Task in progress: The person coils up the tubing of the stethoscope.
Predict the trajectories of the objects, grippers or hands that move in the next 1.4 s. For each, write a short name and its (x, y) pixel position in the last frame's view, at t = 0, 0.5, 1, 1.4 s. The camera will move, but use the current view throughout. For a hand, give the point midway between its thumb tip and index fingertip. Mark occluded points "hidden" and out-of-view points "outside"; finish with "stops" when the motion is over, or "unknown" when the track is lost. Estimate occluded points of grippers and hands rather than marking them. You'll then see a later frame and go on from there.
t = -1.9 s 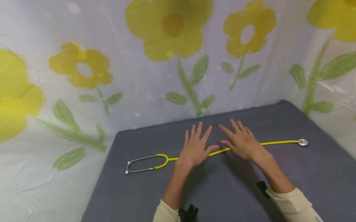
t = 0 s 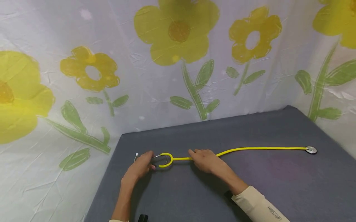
yellow stethoscope: (219, 155) (206, 129) (228, 103) (233, 108)
left hand: (152, 163) (167, 142) (189, 120) (195, 118)
right hand: (190, 158) (204, 131) (227, 103) (233, 109)

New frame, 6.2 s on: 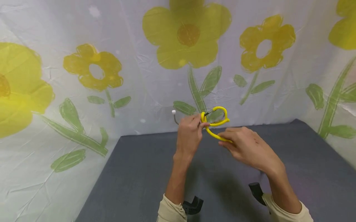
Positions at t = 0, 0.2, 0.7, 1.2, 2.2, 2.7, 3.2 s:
yellow stethoscope: (213, 122) (220, 123) (231, 124) (235, 125) (242, 131) (227, 120) (212, 114)
left hand: (203, 121) (209, 123) (214, 127) (221, 129) (225, 139) (213, 125) (203, 117)
right hand: (215, 145) (223, 127) (235, 119) (239, 116) (236, 120) (217, 129) (212, 145)

